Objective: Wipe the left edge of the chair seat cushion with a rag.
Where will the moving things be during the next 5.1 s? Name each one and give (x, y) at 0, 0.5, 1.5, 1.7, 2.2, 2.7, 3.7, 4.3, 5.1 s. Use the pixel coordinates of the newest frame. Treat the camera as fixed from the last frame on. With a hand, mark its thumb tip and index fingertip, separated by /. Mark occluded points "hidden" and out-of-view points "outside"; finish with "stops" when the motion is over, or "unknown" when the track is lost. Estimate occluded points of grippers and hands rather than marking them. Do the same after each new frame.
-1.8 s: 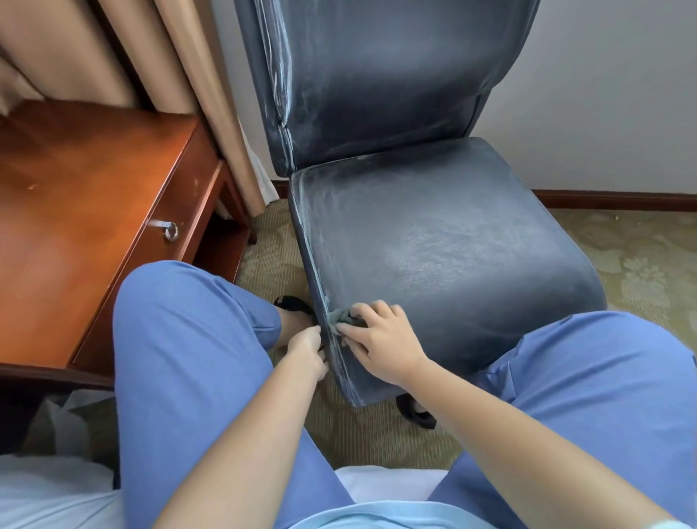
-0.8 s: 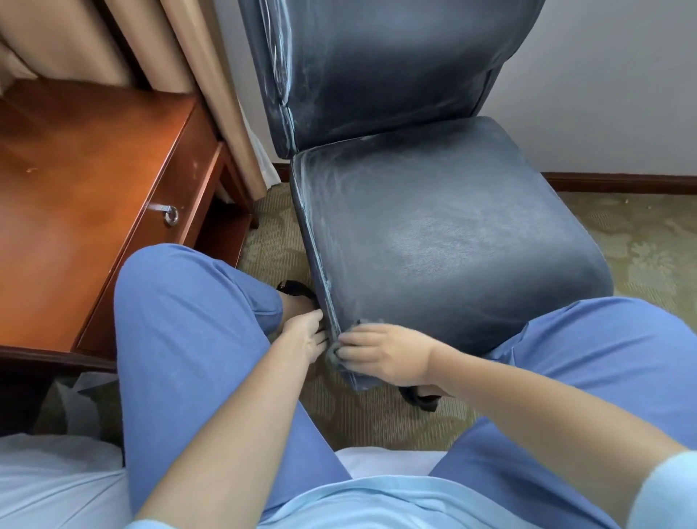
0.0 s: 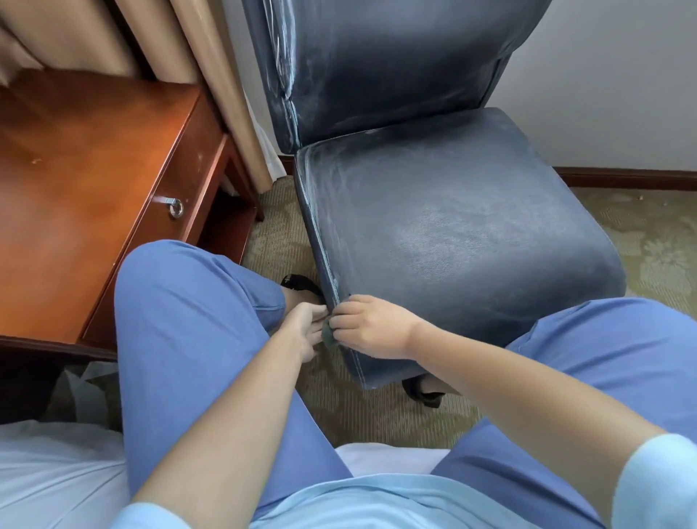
gray-green rag: (329, 333) (333, 336) (408, 254) (407, 260) (409, 265) (413, 252) (403, 249) (388, 251) (349, 335)
left hand: (329, 311)/(341, 313) (326, 308)/(345, 315) (394, 259)/(406, 250) (384, 265)/(386, 233) (403, 262)/(410, 202) (388, 247)/(411, 235) (379, 235)/(384, 206) (364, 238)/(381, 219) (343, 333)/(343, 334)
right hand: (337, 333)/(348, 337) (334, 338)/(348, 341) (414, 233)/(401, 232) (396, 265)/(393, 239) (427, 259)/(407, 237) (425, 233)/(424, 222) (441, 245)/(436, 230) (410, 251)/(400, 235) (358, 313)/(360, 311)

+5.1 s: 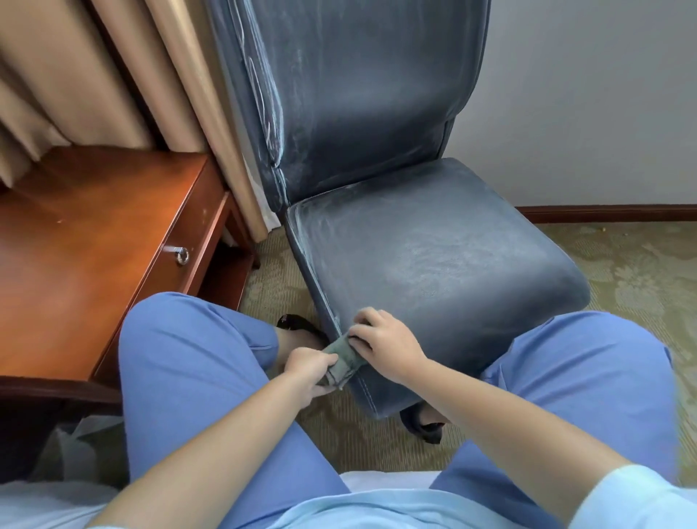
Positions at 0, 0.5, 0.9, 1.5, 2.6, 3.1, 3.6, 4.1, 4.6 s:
gray-green rag: (343, 360) (330, 329) (313, 302) (337, 385) (353, 420) (337, 361) (350, 413) (343, 411) (349, 416)
left hand: (337, 358)/(338, 360) (322, 326)/(330, 325) (312, 296)/(315, 298) (337, 385)/(338, 382) (358, 423)/(343, 407) (334, 359)/(323, 351) (354, 409)/(339, 399) (349, 417)/(333, 403) (356, 419)/(342, 410)
right hand: (350, 337)/(352, 336) (339, 311)/(344, 318) (324, 292)/(324, 289) (349, 389)/(346, 379) (373, 406)/(370, 410) (356, 352)/(351, 349) (371, 410)/(369, 412) (370, 403)/(361, 408) (373, 409)/(369, 411)

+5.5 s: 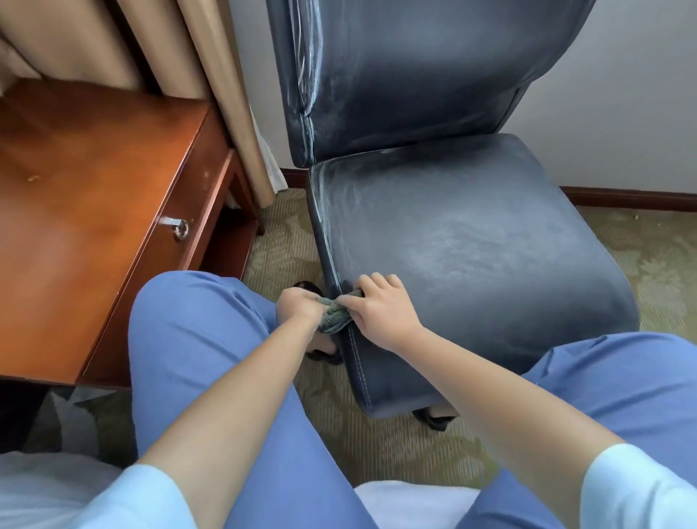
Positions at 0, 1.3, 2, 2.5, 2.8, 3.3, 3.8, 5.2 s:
gray-green rag: (334, 314) (340, 275) (346, 287) (327, 247) (334, 254) (351, 295) (327, 237) (390, 365)
left hand: (322, 306)/(325, 302) (325, 269)/(323, 262) (334, 287)/(333, 274) (311, 242)/(314, 237) (314, 251)/(317, 246) (333, 288)/(336, 284) (307, 234)/(311, 231) (382, 356)/(382, 353)
right hand: (353, 303)/(343, 304) (349, 263)/(349, 263) (358, 291)/(352, 283) (335, 240)/(333, 242) (339, 261)/(336, 251) (363, 304)/(348, 289) (330, 230)/(320, 220) (409, 364)/(397, 342)

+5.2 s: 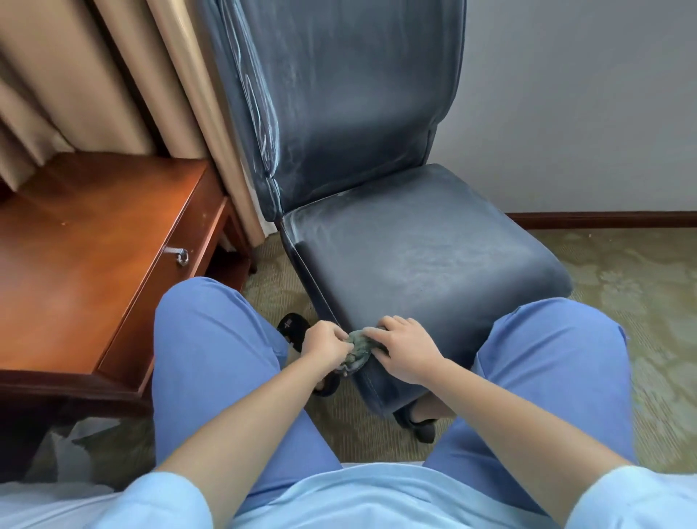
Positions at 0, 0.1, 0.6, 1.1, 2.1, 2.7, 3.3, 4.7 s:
gray-green rag: (357, 350) (356, 345) (366, 320) (370, 310) (340, 298) (303, 288) (291, 290) (283, 280)
black leather swivel chair: (381, 220) (381, 220) (381, 220) (382, 218) (356, 222) (351, 217) (347, 212) (338, 196)
left hand: (350, 342)/(350, 340) (350, 339)/(351, 335) (358, 332)/(360, 319) (332, 323)/(325, 314) (279, 289)/(282, 289) (261, 255)/(276, 259) (256, 253)/(270, 259) (249, 251)/(271, 256)
right hand: (372, 346)/(363, 331) (373, 340)/(369, 330) (375, 308)/(361, 304) (371, 303)/(371, 290) (340, 299)/(338, 275) (316, 295)/(300, 279) (298, 277)/(288, 283) (288, 272)/(270, 274)

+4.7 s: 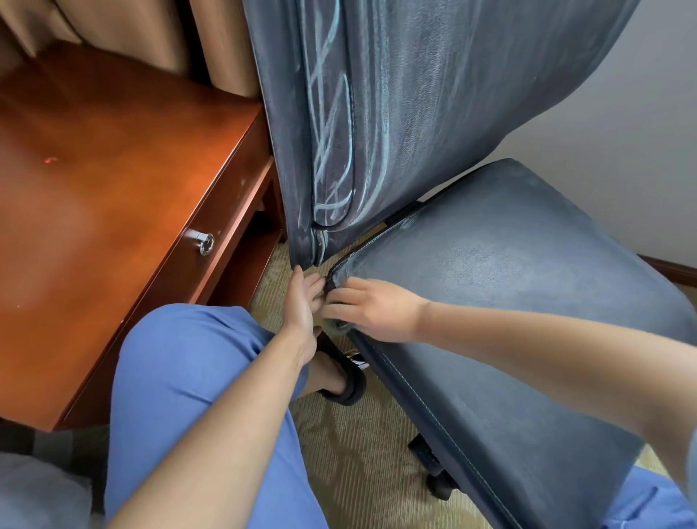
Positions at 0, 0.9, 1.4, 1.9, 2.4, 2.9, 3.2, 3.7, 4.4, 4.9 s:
gray-green rag: (338, 322) (334, 272) (320, 289) (341, 255) (330, 265) (340, 253) (327, 260) (319, 275) (342, 305) (339, 300)
left hand: (300, 267)/(324, 272) (297, 267)/(321, 272) (299, 266)/(320, 272) (297, 267)/(321, 277) (299, 268)/(313, 278) (298, 271)/(312, 285) (298, 271)/(315, 284) (300, 269)/(329, 274) (301, 269)/(318, 284) (314, 265)/(345, 276)
right hand: (347, 312)/(323, 308) (344, 280)/(332, 256) (336, 297)/(317, 274) (349, 263)/(344, 239) (343, 274)/(333, 251) (344, 263)/(347, 240) (333, 272)/(328, 247) (331, 280)/(317, 255) (352, 309)/(331, 289) (350, 307)/(332, 284)

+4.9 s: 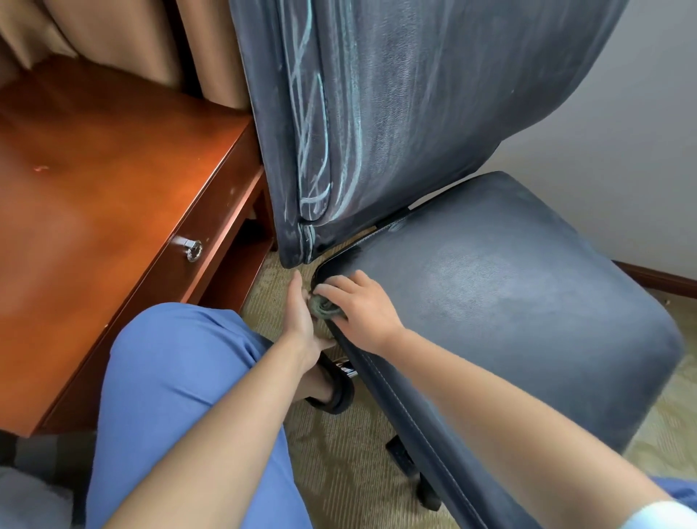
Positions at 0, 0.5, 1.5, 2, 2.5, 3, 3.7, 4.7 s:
gray-green rag: (323, 305) (356, 350) (417, 453) (458, 501) (448, 511) outside (378, 376) (350, 217)
black leather swivel chair: (438, 235) (438, 235) (440, 248) (440, 250) (439, 243) (437, 242) (443, 235) (443, 235)
left hand: (299, 271)/(330, 282) (310, 285)/(319, 298) (364, 332)/(359, 337) (386, 361)/(361, 356) (383, 348)/(351, 337) (386, 346)/(361, 347) (328, 311)/(331, 321) (316, 223)/(316, 233)
right hand: (335, 313)/(317, 290) (369, 355)/(346, 338) (426, 450)/(402, 440) (466, 494)/(437, 476) (459, 505)/(436, 490) (470, 522)/(443, 505) (390, 382)/(375, 356) (349, 221)/(361, 217)

